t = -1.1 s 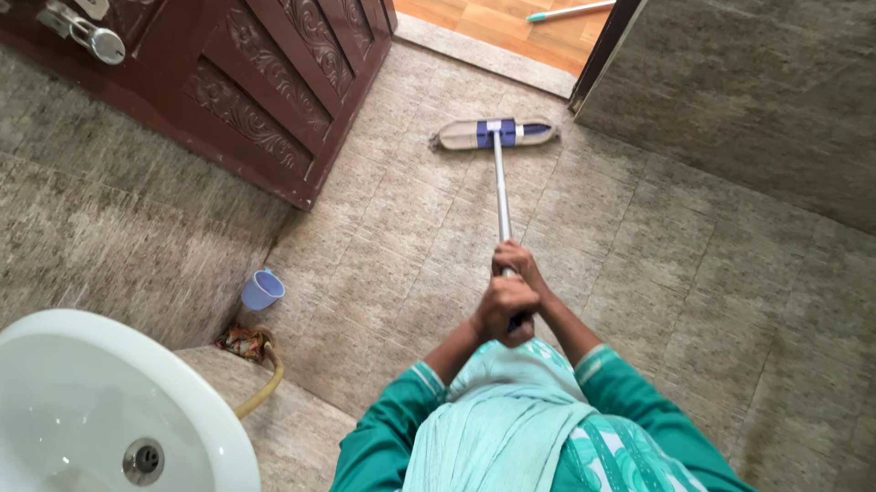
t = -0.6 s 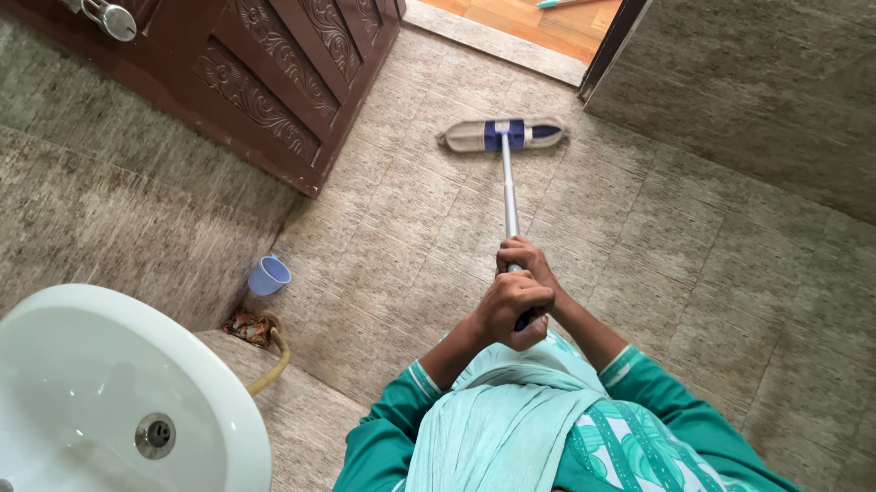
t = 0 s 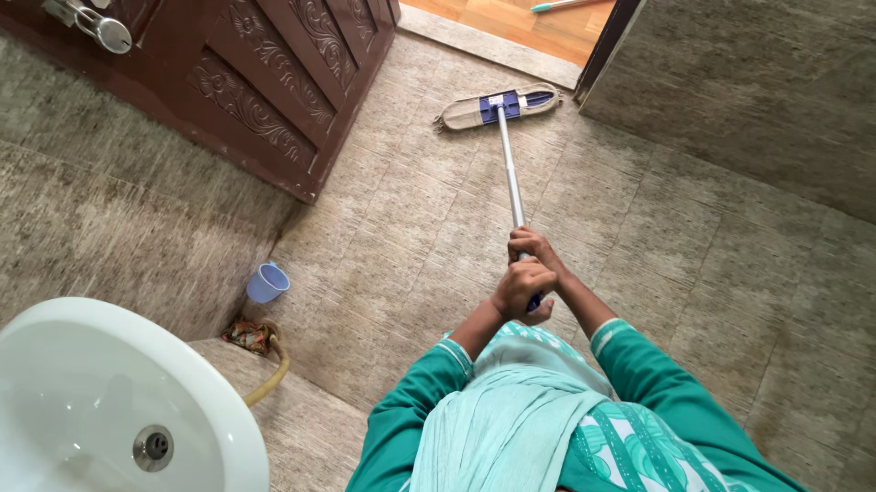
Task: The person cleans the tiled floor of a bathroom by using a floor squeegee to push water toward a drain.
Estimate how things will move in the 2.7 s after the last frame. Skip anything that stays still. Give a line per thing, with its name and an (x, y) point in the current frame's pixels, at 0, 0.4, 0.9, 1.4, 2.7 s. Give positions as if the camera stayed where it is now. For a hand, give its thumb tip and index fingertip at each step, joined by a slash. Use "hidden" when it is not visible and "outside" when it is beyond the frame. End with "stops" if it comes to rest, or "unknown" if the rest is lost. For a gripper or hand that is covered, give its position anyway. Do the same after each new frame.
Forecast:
flat mop with blue-and-white head and silver handle: (509, 161) (500, 183) (518, 162) (555, 244) (575, 254)
left hand: (549, 303)/(540, 290) (551, 325)/(537, 307) (575, 330)/(567, 314) (663, 415)/(642, 402) (669, 419)/(655, 406)
right hand: (510, 260)/(515, 258) (499, 268)/(510, 268) (529, 277)/(536, 277) (562, 344)/(582, 339) (580, 355)/(593, 352)

